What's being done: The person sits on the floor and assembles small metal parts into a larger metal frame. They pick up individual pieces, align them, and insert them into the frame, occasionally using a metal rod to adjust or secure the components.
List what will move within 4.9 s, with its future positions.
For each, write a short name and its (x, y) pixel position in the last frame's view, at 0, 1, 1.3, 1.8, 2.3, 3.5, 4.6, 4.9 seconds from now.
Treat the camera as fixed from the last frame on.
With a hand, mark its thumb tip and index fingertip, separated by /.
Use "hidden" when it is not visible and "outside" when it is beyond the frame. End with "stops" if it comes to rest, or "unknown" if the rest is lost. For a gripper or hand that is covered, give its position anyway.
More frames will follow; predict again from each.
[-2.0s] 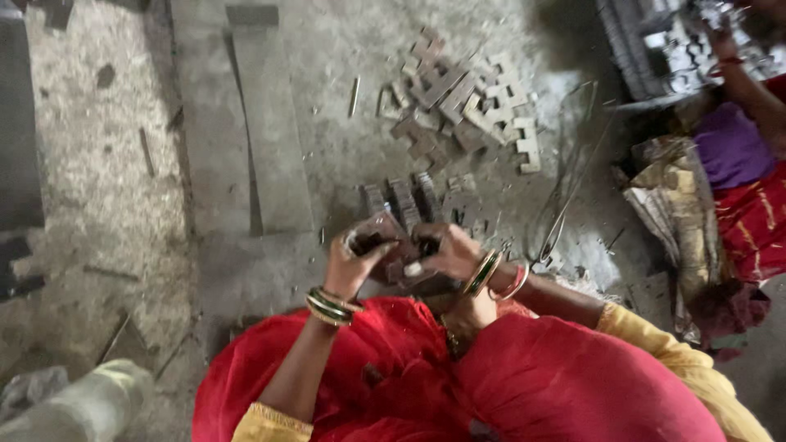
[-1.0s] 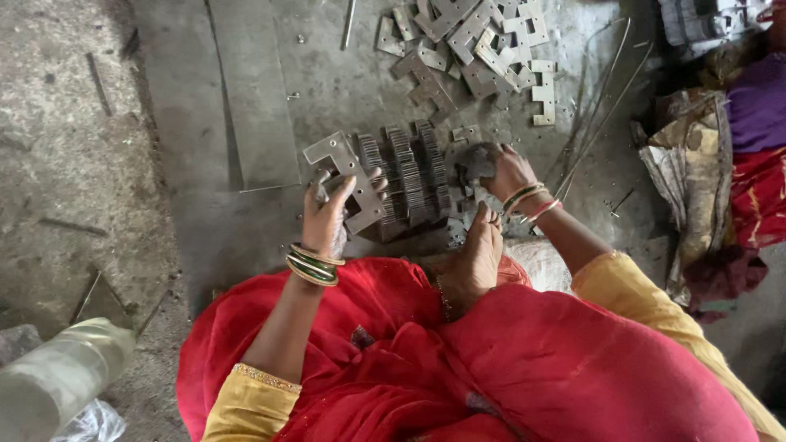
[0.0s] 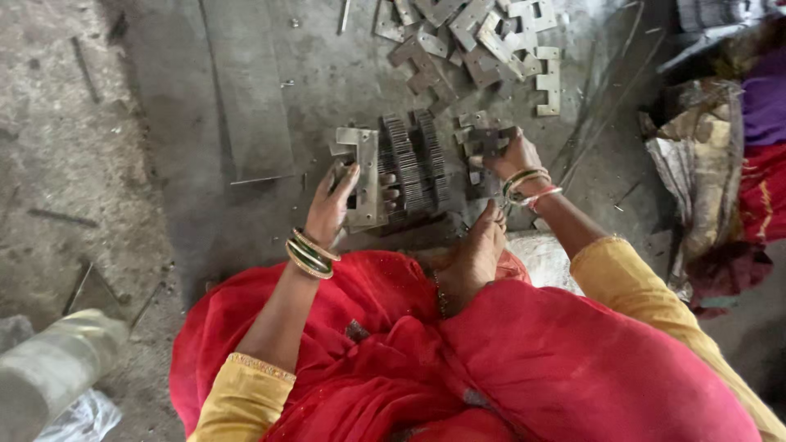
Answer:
stack of E-shaped metal plates: (359, 178) (354, 181) (343, 177) (348, 173) (337, 167) (328, 171) (357, 164) (369, 163)
left hand: (352, 167)/(349, 157) (338, 178)/(338, 160) (320, 172)/(326, 157) (317, 166)/(354, 171) (301, 146)/(343, 149) (322, 162)/(320, 155) (328, 142)/(365, 149) (345, 137)/(377, 140)
right hand: (483, 158)/(506, 135) (490, 140)/(494, 127) (469, 158)/(491, 131) (459, 146)/(455, 133) (488, 60)/(483, 36) (473, 45)/outside (484, 87)/(473, 54) (482, 64)/(480, 62)

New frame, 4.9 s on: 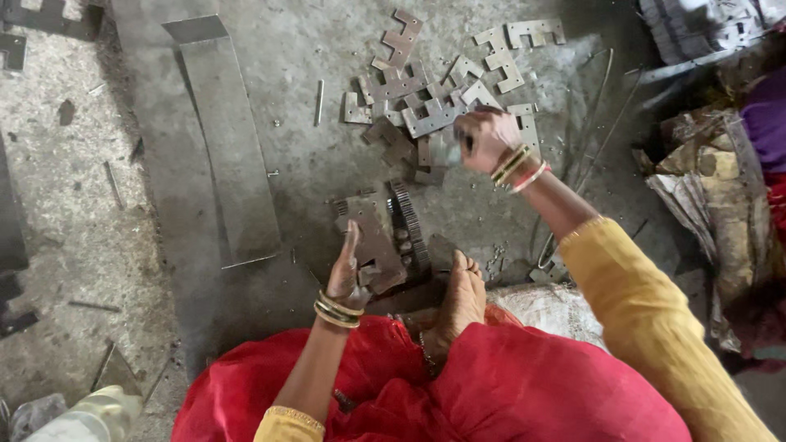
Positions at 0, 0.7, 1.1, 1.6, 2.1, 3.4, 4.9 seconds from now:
stack of E-shaped metal plates: (372, 242) (378, 232) (389, 235) (375, 229) (380, 229) (381, 236) (384, 244)
left hand: (346, 226)/(378, 220) (377, 222)/(378, 210) (363, 209)/(368, 201) (391, 230)/(375, 206) (380, 217)/(378, 201) (363, 209)/(390, 211) (338, 210)/(380, 199)
right hand: (465, 135)/(463, 133) (472, 177)/(437, 161) (455, 178)/(452, 150) (496, 151)/(487, 122) (491, 156)/(484, 137) (497, 171)/(494, 151) (479, 133)/(463, 101)

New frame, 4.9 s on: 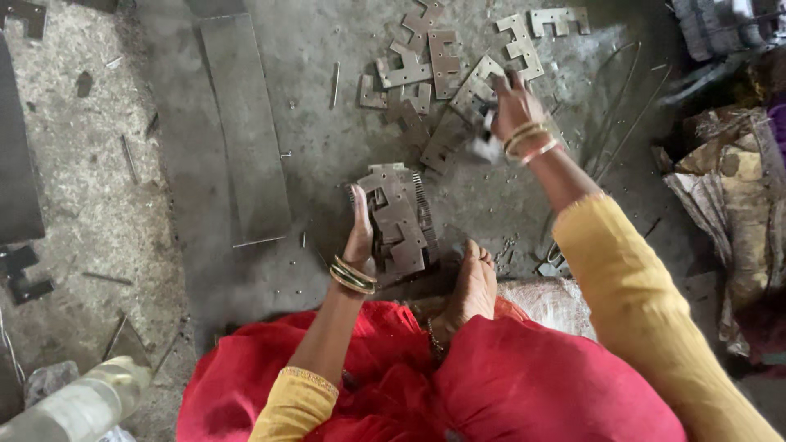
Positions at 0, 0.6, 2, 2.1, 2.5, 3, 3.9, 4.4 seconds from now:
left hand: (351, 183)/(394, 175) (344, 199)/(398, 194) (399, 212)/(395, 192) (399, 214)/(397, 194) (372, 204)/(404, 203) (370, 205)/(400, 200) (371, 212)/(399, 207) (351, 212)/(389, 207)
right hand: (502, 113)/(487, 78) (507, 105)/(483, 86) (520, 149)/(538, 126) (516, 145)/(528, 123) (488, 140)/(471, 108) (483, 152)/(467, 140) (467, 165)/(434, 139) (450, 164)/(433, 150)

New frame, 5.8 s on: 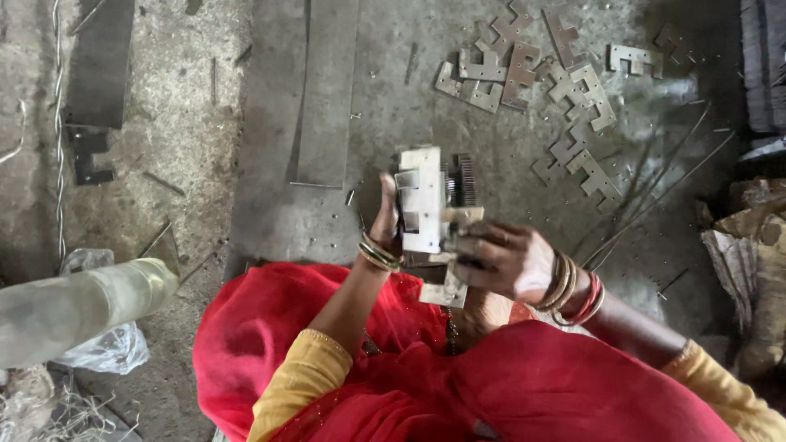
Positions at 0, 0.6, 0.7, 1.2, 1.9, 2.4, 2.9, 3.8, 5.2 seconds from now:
stack of E-shaped metal plates: (420, 203) (421, 207) (420, 205) (410, 193) (412, 216) (401, 219) (402, 225) stops
E-shaped metal plate: (451, 260) (541, 162) (508, 156) (521, 152) stops
left hand: (382, 182)/(436, 184) (414, 187)/(428, 179) (413, 187)/(423, 173) (413, 197)/(415, 180) (414, 211)/(416, 194) (391, 200)/(408, 197) (403, 212)/(411, 208) (394, 214)/(419, 216) (398, 217)/(421, 219)
right hand: (476, 270)/(460, 262) (523, 183)/(547, 157) (501, 198)/(522, 172) (445, 236)/(454, 228) (574, 200)/(574, 195) (602, 178)/(620, 164) (556, 165)/(554, 156) (566, 175)/(584, 164) (571, 135)/(597, 144)

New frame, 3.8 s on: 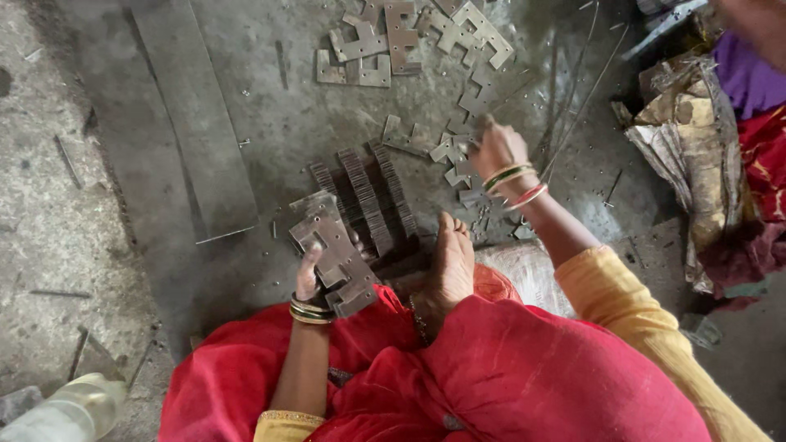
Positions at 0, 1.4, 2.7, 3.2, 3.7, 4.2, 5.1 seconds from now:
stack of E-shaped metal plates: (334, 254) (331, 248) (258, 212) (211, 228) (209, 212) (219, 226) (138, 47)
left hand: (312, 245)/(342, 234) (316, 249)/(343, 238) (243, 230)/(239, 205) (160, 218)/(150, 200) (194, 200)/(168, 185) (279, 242)/(269, 236) (260, 250)/(241, 255)
right hand: (467, 144)/(480, 128) (464, 97)/(492, 97) (285, 226)/(277, 145) (279, 223)/(251, 180) (254, 217)/(219, 181) (259, 211)/(221, 186) (351, 57)/(344, 26)

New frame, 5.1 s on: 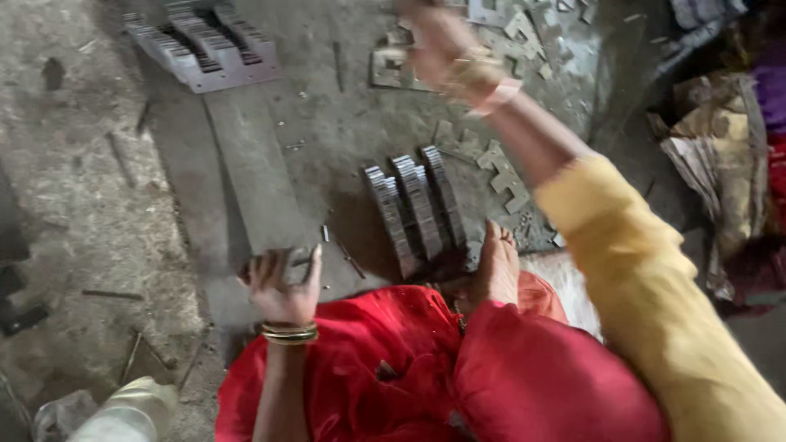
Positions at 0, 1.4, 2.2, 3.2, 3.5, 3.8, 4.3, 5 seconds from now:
E-shaped metal plate: (504, 174) (431, 178) (422, 189) (399, 184) (393, 193) (399, 191) (380, 204) (406, 227)
E-shaped metal plate: (458, 141) (458, 141) (458, 141) (458, 141) (458, 141) (458, 141) (443, 140) (431, 182)
left hand: (314, 250)/(296, 255) (442, 170)/(432, 170) (425, 157)/(408, 179) (396, 156)/(391, 174) (393, 167)/(389, 177) (395, 165)/(393, 183) (345, 170)/(366, 167) (391, 173)/(399, 165)
right hand: (405, 47)/(399, 13) (472, 182)/(461, 162) (461, 183)/(447, 163) (438, 198)/(429, 182) (441, 196)/(434, 179) (433, 169)/(426, 170) (446, 150)/(448, 116) (459, 146)/(451, 113)

